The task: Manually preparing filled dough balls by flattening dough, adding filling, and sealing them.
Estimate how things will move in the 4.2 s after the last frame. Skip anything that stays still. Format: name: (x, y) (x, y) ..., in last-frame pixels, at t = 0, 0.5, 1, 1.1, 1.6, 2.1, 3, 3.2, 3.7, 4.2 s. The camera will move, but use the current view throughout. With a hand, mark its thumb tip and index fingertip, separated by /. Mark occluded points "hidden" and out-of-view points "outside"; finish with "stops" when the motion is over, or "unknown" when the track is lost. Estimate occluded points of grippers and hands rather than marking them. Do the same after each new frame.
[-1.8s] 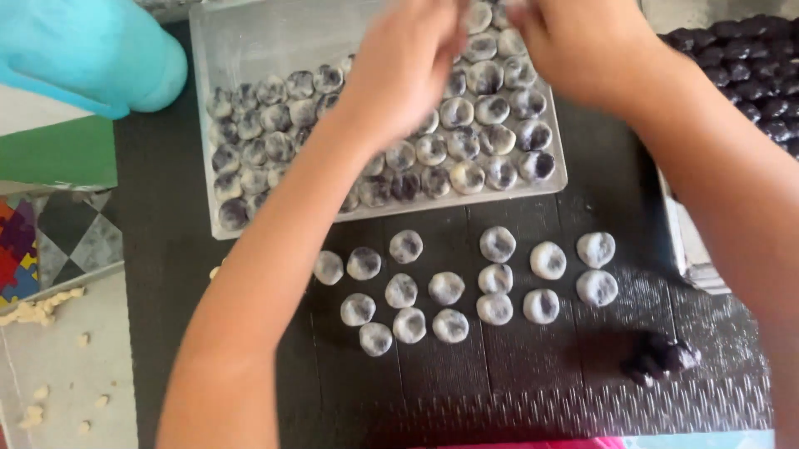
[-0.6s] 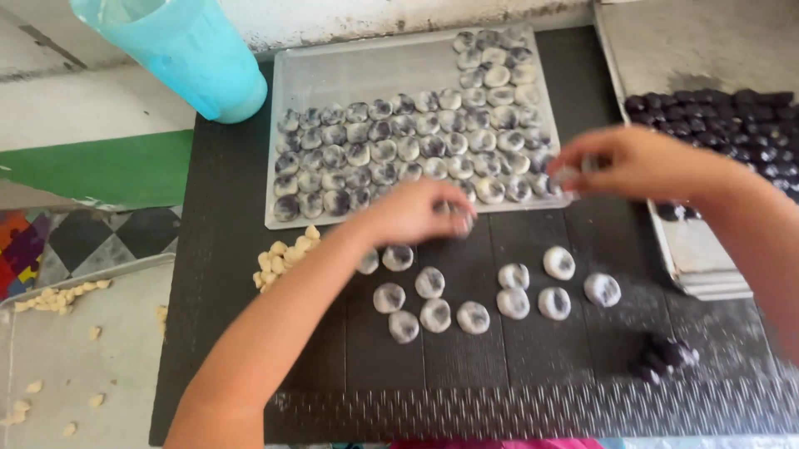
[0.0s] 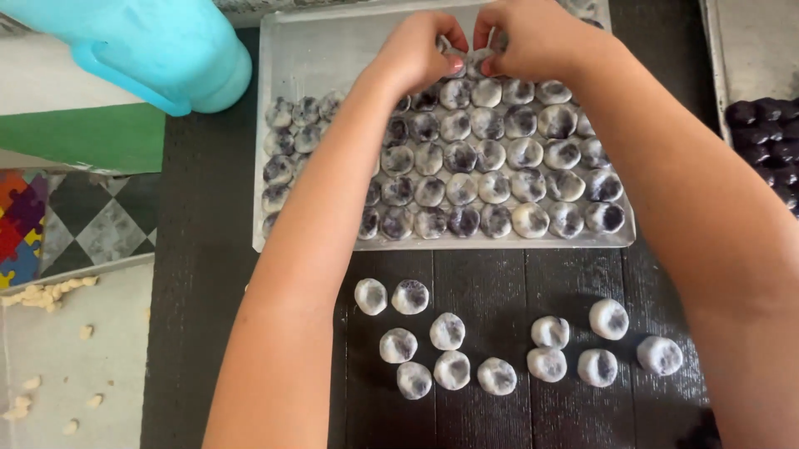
filled dough disc: (409, 297) (409, 297) (409, 297) (409, 297) (423, 319) (437, 332) hidden hidden hidden hidden
filled dough disc: (447, 331) (447, 331) (447, 331) (447, 331) (447, 331) (451, 337) (398, 72) (397, 74) (399, 74) hidden
filled dough disc: (453, 62) (477, 84) (477, 84) hidden hidden hidden hidden hidden hidden hidden
filled dough disc: (481, 62) (505, 83) (505, 83) (505, 83) hidden hidden hidden hidden hidden hidden
filled dough disc: (608, 319) (608, 319) (608, 319) (608, 319) (625, 335) (697, 353) (436, 42) (435, 44) (425, 41) hidden
filled dough disc: (659, 355) (659, 355) (659, 355) (659, 355) (659, 360) (659, 365) (425, 67) (424, 69) (428, 67) hidden
left hand: (463, 62)/(461, 52) (456, 21)/(443, 11) (448, 50)/(458, 43) (442, 135)/(455, 147) (424, 328)/(425, 304) (456, 359)/(446, 337) (408, 71)/(401, 62) (405, 73)/(392, 64) (397, 41)/(391, 45) (411, 79)/(404, 40)
right hand: (483, 71)/(482, 47) (489, 20)/(495, 29) unknown

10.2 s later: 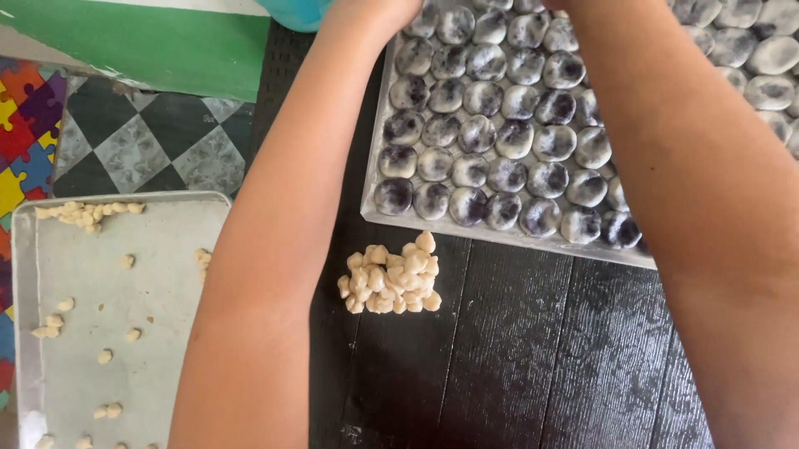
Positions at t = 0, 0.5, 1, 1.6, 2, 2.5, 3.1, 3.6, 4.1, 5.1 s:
piece of pale dough: hidden hidden hidden hidden hidden hidden outside outside outside (625, 443)
piece of pale dough: hidden hidden hidden hidden hidden hidden (556, 399) (518, 362) stops

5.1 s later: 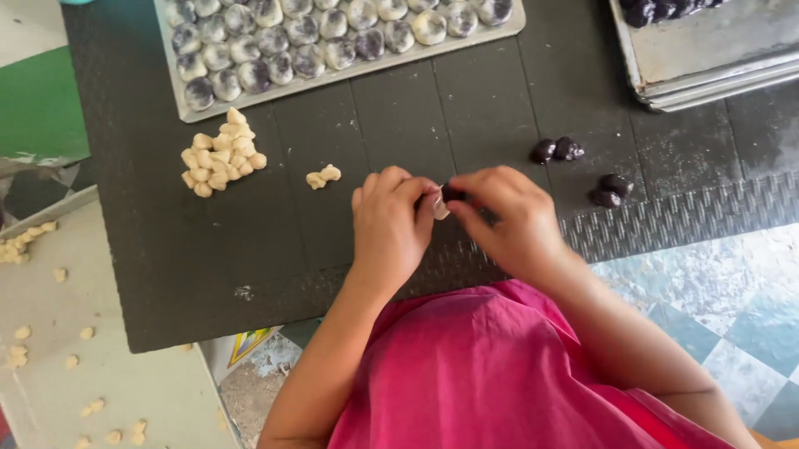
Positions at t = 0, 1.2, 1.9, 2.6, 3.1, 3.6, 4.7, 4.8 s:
piece of pale dough: (439, 205) (433, 211) (433, 225) (444, 173) (494, 83) stops
piece of pale dough: (316, 180) (316, 180) (316, 180) (294, 185) (363, 200) (432, 215) (427, 217) (432, 211)
dark purple filling ball: (453, 193) (432, 213) hidden hidden hidden hidden hidden hidden
dark purple filling ball: (543, 151) (543, 151) (543, 151) (543, 151) (543, 151) (543, 151) (431, 216) (434, 215)
left hand: (440, 200)/(435, 198) (439, 217)/(426, 200) (388, 224)/(385, 188) (295, 188)/(295, 182) (411, 234)/(413, 202) (444, 278)/(433, 218) (423, 204)/(416, 207) (434, 227)/(422, 215)
right hand: (451, 201)/(449, 179) (435, 233)/(431, 201) (420, 231)/(423, 187) (430, 180)/(446, 190) (425, 209)/(426, 213) (494, 194)/(475, 162) (448, 228)/(435, 221) (435, 214)/(434, 184)

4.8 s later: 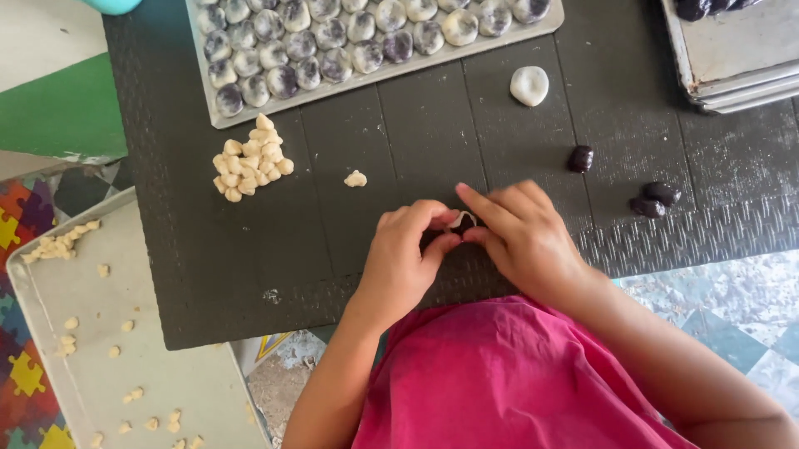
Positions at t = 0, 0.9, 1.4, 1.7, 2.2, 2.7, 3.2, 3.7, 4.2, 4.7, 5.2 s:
piece of pale dough: (462, 221) (454, 211) (456, 226) (458, 234) (460, 243) (582, 70) stops
piece of pale dough: (356, 180) (356, 180) (356, 180) (356, 180) (361, 179) (443, 223) (456, 220) (456, 224) (461, 218) (446, 246) (463, 220)
dark purple filling ball: (581, 158) (581, 158) (581, 158) (581, 158) (581, 158) (581, 158) (581, 158) (515, 197) (455, 234) hidden hidden
left hand: (463, 237)/(451, 224) (461, 233)/(451, 215) (460, 235)/(457, 214) (433, 242)/(431, 212) (369, 185)/(359, 174) (444, 234)/(435, 206) (470, 279)/(451, 215) (473, 293)/(462, 231) (454, 224)/(449, 223) (442, 245)/(447, 234) (474, 248)/(458, 213)
right hand: (466, 224)/(464, 193) (462, 232)/(458, 213) (462, 229)/(466, 217) (459, 239)/(451, 198) (449, 253)/(454, 236) (488, 197)/(485, 170) (452, 260)/(448, 222) (565, 174)/(564, 138) (460, 243)/(458, 235) (451, 248)/(450, 240) (468, 221)/(469, 219)

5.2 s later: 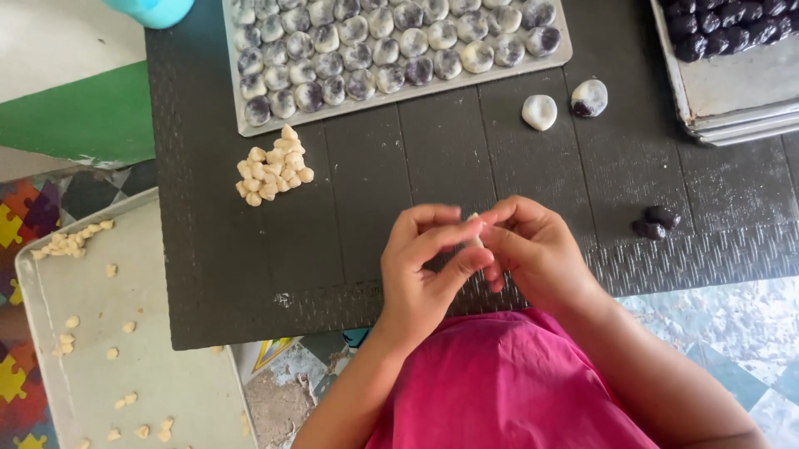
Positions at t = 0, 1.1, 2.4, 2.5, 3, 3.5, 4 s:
piece of pale dough: (476, 231) (463, 253) (616, 131) stops
piece of pale dough: (288, 132) (288, 132) (485, 232) (483, 234) (479, 242) (479, 244) (483, 254)
dark purple filling ball: (662, 217) (662, 217) (662, 217) (662, 217) (662, 217) (681, 200) (490, 250)
left hand: (488, 254)/(476, 220) (436, 266)/(448, 252) (449, 253)/(455, 230) (452, 246)/(459, 220) (491, 293)/(481, 235) (501, 296)/(494, 259) (481, 255)/(482, 247)
right hand: (481, 231)/(482, 230) (465, 257)/(450, 221) (483, 240)/(483, 224) (472, 234)/(476, 215) (494, 276)/(486, 231) (680, 205)/(681, 181) (502, 248)/(498, 238)

